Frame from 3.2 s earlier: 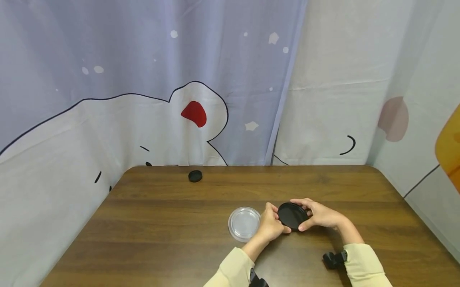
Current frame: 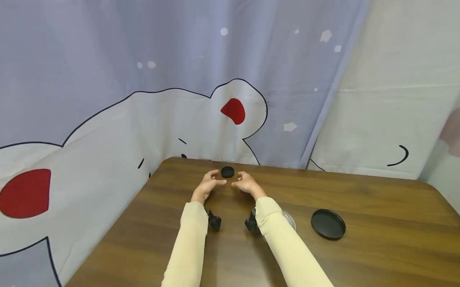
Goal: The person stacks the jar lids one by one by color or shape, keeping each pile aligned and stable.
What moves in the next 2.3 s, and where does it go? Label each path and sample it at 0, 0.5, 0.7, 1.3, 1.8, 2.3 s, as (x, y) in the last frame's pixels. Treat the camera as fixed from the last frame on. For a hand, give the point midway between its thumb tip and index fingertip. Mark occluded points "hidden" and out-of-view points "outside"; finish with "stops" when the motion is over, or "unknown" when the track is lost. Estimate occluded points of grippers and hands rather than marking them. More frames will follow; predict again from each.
small black jar lid: (227, 171) (227, 171) (227, 171) (228, 172) (228, 171) (222, 157)
left hand: (218, 174) (221, 173) (221, 174) (222, 173) (223, 173) (217, 160)
right hand: (232, 178) (233, 175) (231, 174) (231, 172) (231, 172) (227, 155)

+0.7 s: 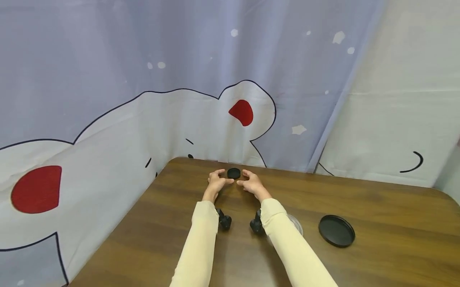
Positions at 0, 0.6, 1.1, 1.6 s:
small black jar lid: (234, 173) (234, 174) (235, 173) (229, 158)
left hand: (227, 175) (228, 175) (229, 174) (223, 162)
right hand: (238, 176) (237, 174) (237, 174) (234, 157)

